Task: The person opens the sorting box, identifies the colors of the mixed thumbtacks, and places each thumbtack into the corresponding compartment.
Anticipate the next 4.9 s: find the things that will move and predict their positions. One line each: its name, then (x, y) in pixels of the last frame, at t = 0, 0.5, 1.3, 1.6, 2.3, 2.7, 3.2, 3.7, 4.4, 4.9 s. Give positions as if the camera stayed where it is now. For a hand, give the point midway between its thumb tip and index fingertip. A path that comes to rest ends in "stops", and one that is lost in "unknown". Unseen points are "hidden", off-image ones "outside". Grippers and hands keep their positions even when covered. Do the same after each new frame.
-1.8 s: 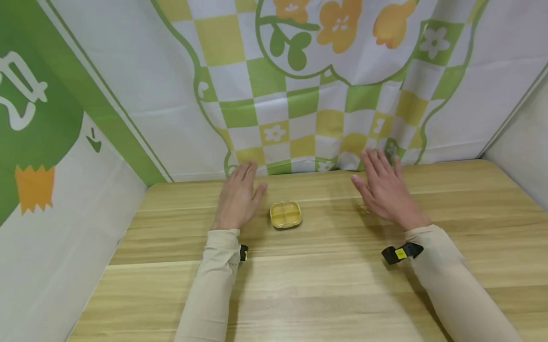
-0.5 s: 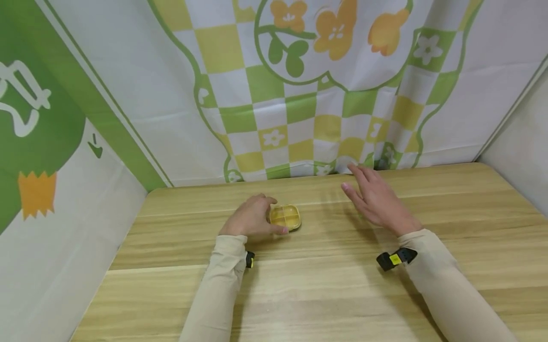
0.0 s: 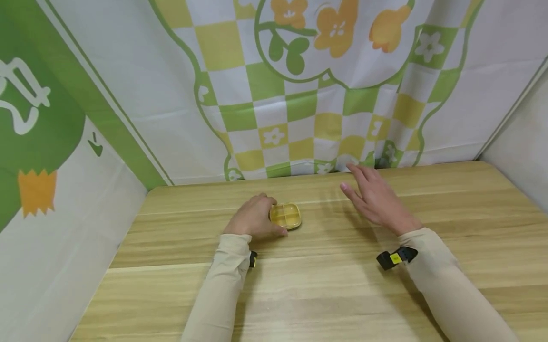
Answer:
yellow four-compartment sorting box with clear lid: (285, 217) (287, 218) (295, 222) (298, 223) (306, 227) (309, 230) stops
left hand: (274, 217) (275, 217) (283, 220) (286, 222) (293, 227) (296, 230) (296, 232) stops
right hand: (336, 176) (330, 181) (313, 197) (306, 206) (298, 221) (299, 232) stops

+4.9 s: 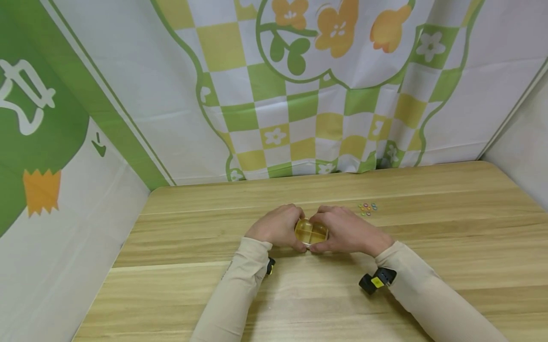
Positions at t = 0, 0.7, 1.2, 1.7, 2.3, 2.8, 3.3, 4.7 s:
right hand: (301, 234) (301, 232) (302, 228) (302, 226) (303, 225) (304, 221) (306, 216) (312, 210)

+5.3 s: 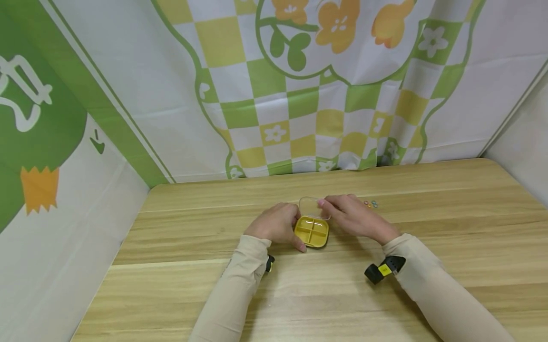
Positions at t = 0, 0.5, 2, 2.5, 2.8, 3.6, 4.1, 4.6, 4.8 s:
left hand: (295, 234) (293, 232) (300, 229) (299, 225) stops
right hand: (312, 207) (313, 206) (333, 188) (337, 190) stops

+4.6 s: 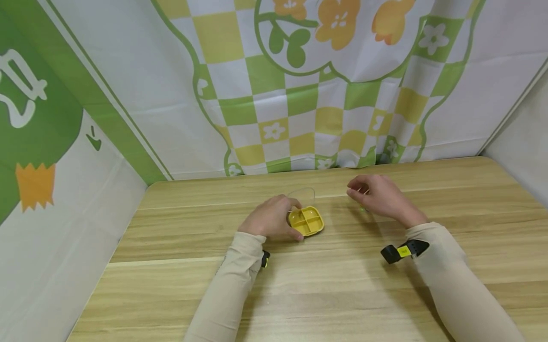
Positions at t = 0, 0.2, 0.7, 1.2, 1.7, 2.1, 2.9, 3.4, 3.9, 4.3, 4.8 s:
right hand: (338, 189) (340, 188) (348, 186) (356, 193) (359, 203) (357, 205) (358, 207) (358, 207) (354, 205) (350, 203) (342, 203)

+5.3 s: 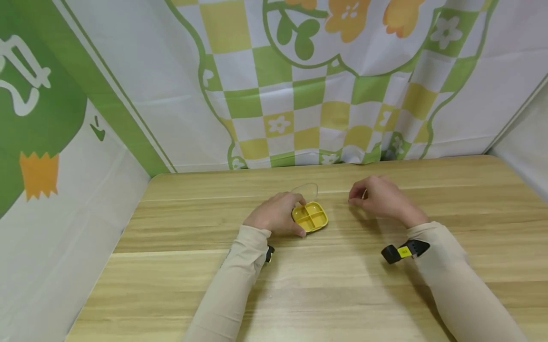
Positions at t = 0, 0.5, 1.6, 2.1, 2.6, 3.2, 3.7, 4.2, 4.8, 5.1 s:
right hand: (340, 200) (333, 201) (319, 204) (313, 205) (311, 205) stops

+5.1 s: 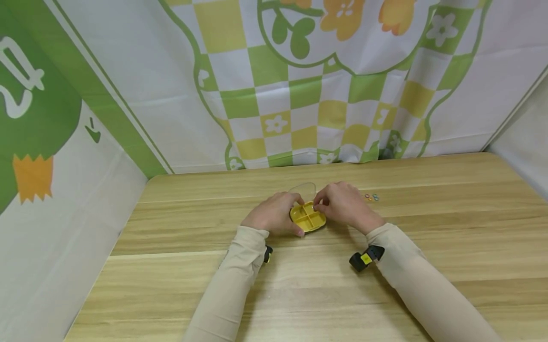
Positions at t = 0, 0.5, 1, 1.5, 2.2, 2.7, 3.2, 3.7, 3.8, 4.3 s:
right hand: (306, 205) (307, 205) (307, 205) (306, 205) (309, 204) (313, 203) (320, 199) (326, 195) (328, 195) (334, 193)

